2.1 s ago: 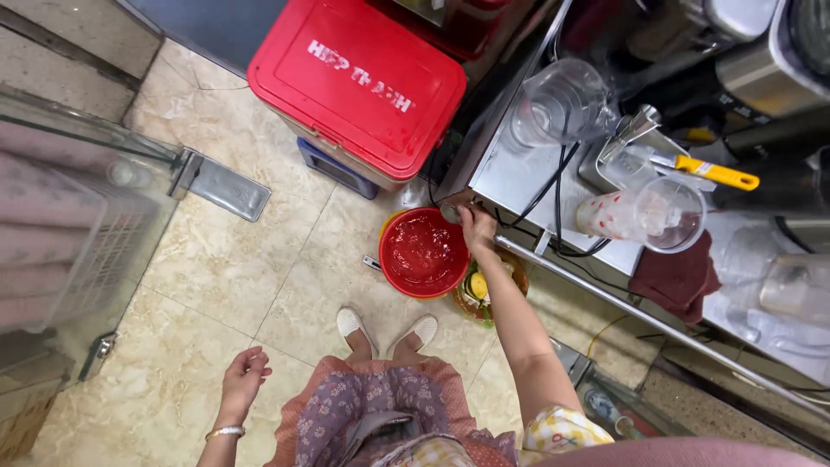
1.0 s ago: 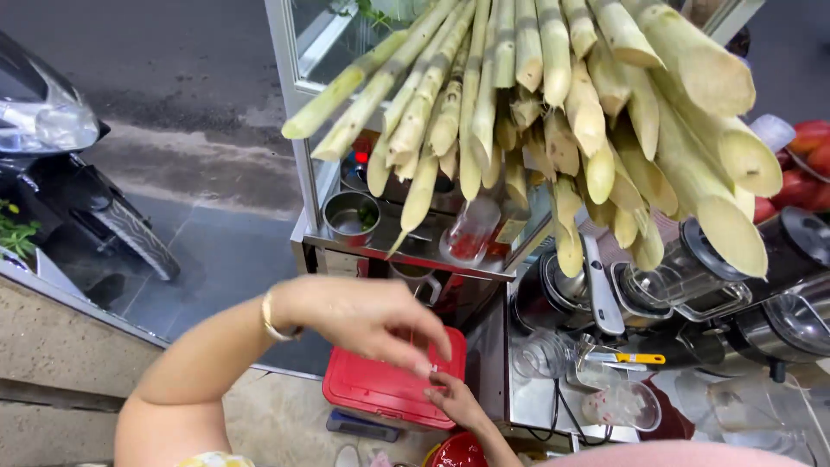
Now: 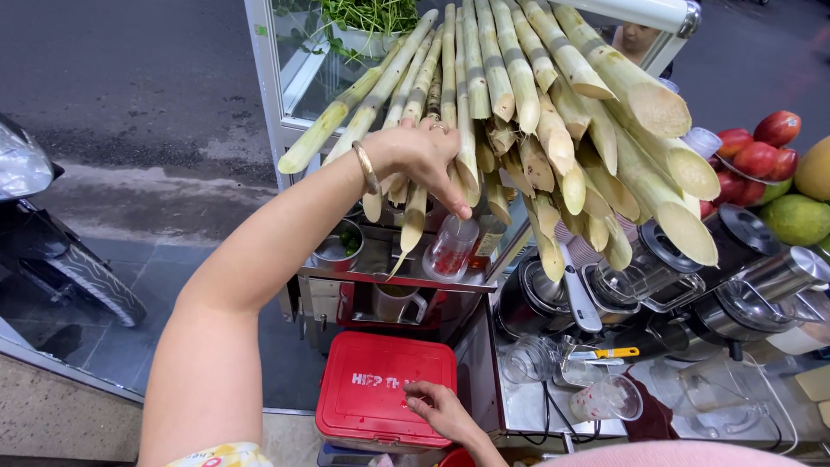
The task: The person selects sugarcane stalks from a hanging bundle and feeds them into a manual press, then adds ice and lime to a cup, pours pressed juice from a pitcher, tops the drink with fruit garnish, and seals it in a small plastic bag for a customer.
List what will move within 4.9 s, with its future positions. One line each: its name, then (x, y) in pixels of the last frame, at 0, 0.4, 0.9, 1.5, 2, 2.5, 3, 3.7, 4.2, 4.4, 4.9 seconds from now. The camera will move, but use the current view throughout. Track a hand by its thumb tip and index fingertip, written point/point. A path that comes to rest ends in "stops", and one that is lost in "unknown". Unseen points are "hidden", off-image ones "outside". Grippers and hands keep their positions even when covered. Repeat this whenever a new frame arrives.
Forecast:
long peeled sugarcane stalk: (475, 65) (475, 65) (535, 64) (295, 307) (358, 366) (381, 330) (409, 304) (405, 284) (419, 286) (414, 281) (413, 273)
pale sugarcane stalk: (383, 84) (383, 84) (383, 84) (383, 84) (383, 84) (383, 84) (383, 84) (383, 84) (383, 84) (383, 84) (370, 61)
left hand: (460, 221)/(444, 149) (523, 82)/(496, 91) (512, 50)/(504, 55) outside outside (357, 459)/(368, 458) (393, 329)/(416, 347) (392, 306)/(407, 320) (348, 307)/(341, 285) (324, 234)/(319, 207) (367, 101)/(355, 92)
right hand: (409, 403)/(406, 390) (404, 407)/(400, 394) (424, 403)/(419, 388) (399, 411)/(378, 378) (342, 423)/(334, 412) (372, 329)/(382, 325) (423, 324)/(401, 324) (422, 341)/(404, 350) (424, 352)/(405, 354) (423, 350)/(405, 353) (428, 340)/(412, 344)

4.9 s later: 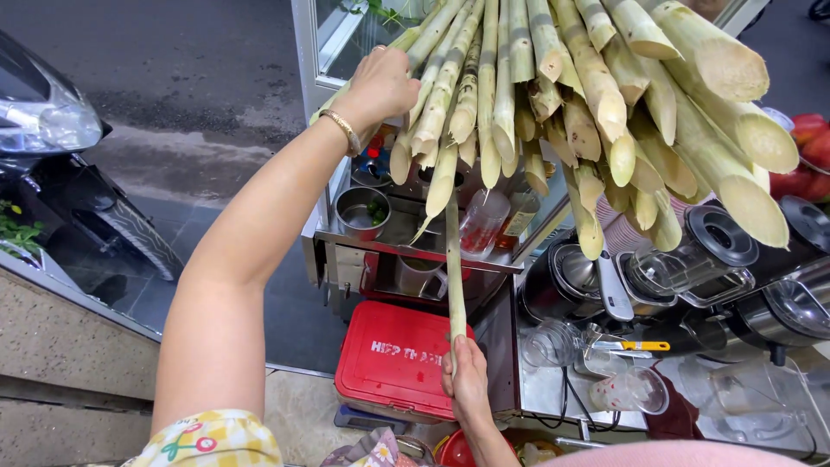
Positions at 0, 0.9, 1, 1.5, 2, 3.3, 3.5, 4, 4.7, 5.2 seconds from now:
long peeled sugarcane stalk: (455, 270) (476, 278) (479, 278) (504, 279) (515, 274) (513, 277) (519, 277) (519, 271) (494, 270) (559, 265)
pale sugarcane stalk: (425, 42) (416, 72) (428, 60) (512, 34) (644, 35) (661, 119) (661, 119) (661, 119) (661, 119) hidden
greenish pointed sugarcane stalk: (402, 44) (402, 44) (402, 44) (402, 44) (402, 44) (432, 88) (427, 93) (389, 121) stops
left hand: (416, 83)/(403, 73) (371, 145)/(369, 130) (394, 126)/(388, 125) (504, 56)/(496, 72) (626, 72)/(605, 77) (411, 118)/(394, 109) (408, 121)/(392, 117) (329, 147)/(305, 109) (338, 363)/(327, 348) (337, 374)/(330, 359)
right hand: (464, 336)/(446, 338) (469, 326)/(453, 334) (469, 325)/(453, 330) (481, 311)/(467, 320) (481, 305)/(468, 312) (483, 297)/(474, 308) (486, 287)/(475, 296) (485, 276)/(475, 285) (480, 268)/(473, 278) (484, 251)/(475, 262)

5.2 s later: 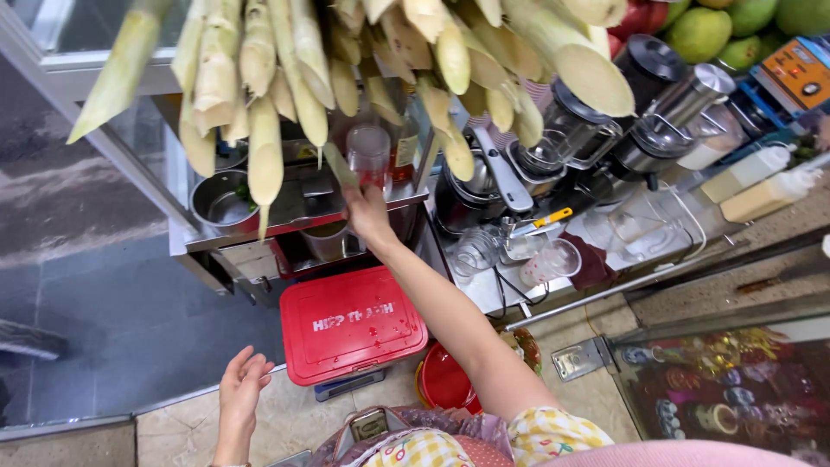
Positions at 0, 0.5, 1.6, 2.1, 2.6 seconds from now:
long peeled sugarcane stalk: (341, 171) (374, 156) stops
left hand: (260, 358)/(250, 347) (288, 340)/(285, 331) (337, 349)/(333, 338) (304, 234)/(276, 199) (307, 224)/(280, 192)
right hand: (346, 183)/(344, 197) (385, 324)/(385, 315) (438, 378)/(436, 369) (422, 365)/(422, 356) (424, 367)/(424, 359)

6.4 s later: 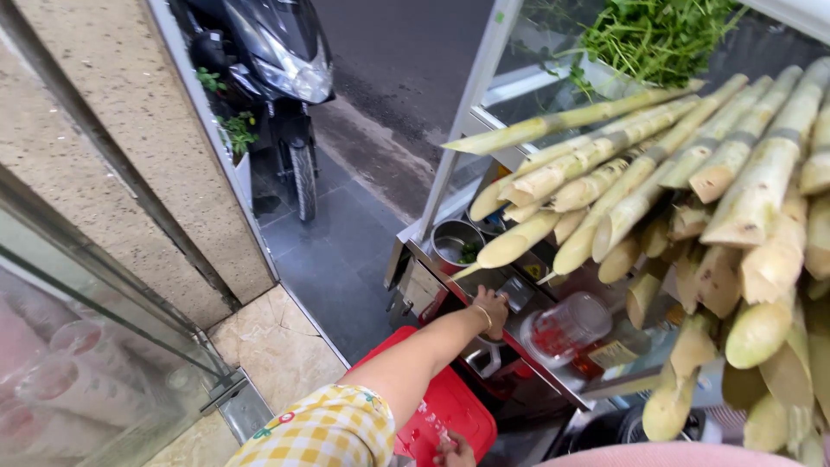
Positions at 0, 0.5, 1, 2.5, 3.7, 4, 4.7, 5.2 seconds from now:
clear plastic pitcher: (480, 357) (480, 357) (480, 357) (471, 361) outside outside outside outside
left hand: (494, 335)/(500, 316) (488, 326)/(499, 301) (493, 324)/(505, 303) (506, 290)/(510, 308) (508, 275)/(515, 290) (513, 261)/(521, 279) (515, 262)/(524, 277) (517, 262)/(514, 277)
right hand: (445, 437)/(448, 430) (451, 461)/(451, 453) (450, 466)/(449, 461) (488, 365)/(481, 367) outside outside outside outside

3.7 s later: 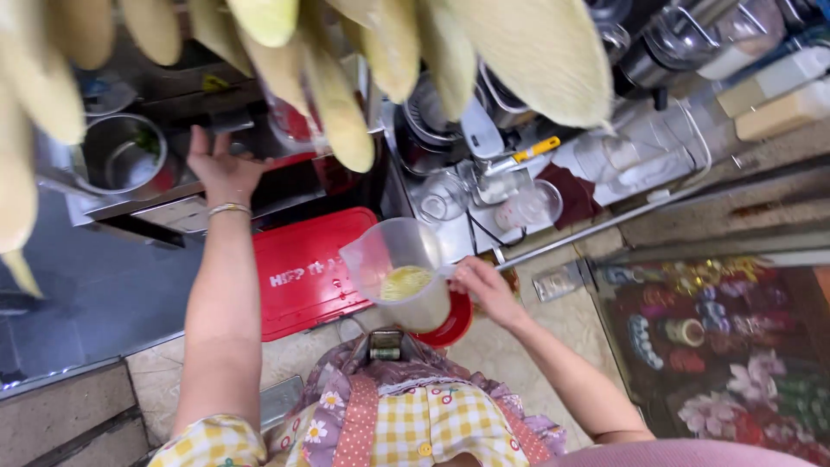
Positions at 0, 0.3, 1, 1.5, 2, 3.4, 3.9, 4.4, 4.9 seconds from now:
clear plastic pitcher: (402, 275) (559, 241) (605, 225) (607, 221) (618, 218) (618, 223) (468, 239) (271, 216) (260, 198)
left hand: (196, 128)/(231, 124) (178, 111)/(219, 109) (174, 113)/(215, 107) (177, 111)/(212, 117) (184, 114)/(226, 102) (182, 110)/(220, 101) (173, 116)/(209, 116) (198, 135)/(226, 125) (208, 129)/(240, 135)
right hand: (459, 274)/(454, 281) (600, 235)/(605, 254) (612, 193)/(637, 209) (612, 192)/(641, 206) (611, 189)/(638, 203) (624, 198)/(650, 214) (525, 242)/(520, 251) (301, 201)/(299, 211) (299, 210)/(313, 189)

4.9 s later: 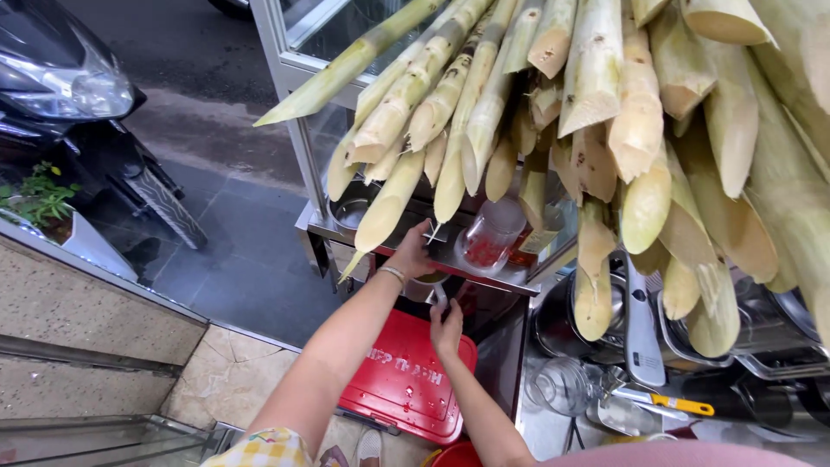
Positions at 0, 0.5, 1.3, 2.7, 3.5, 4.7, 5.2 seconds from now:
clear plastic pitcher: (425, 285) (454, 264) (454, 264) hidden hidden hidden hidden
plastic cup with red print: (665, 462) (665, 462) (665, 462) outside outside outside hidden
left hand: (426, 220)/(438, 233) (393, 151)/(379, 140) (644, 449)/(650, 389) outside outside outside outside
right hand: (435, 307)/(455, 298) (425, 407)/(424, 393) outside outside outside outside outside

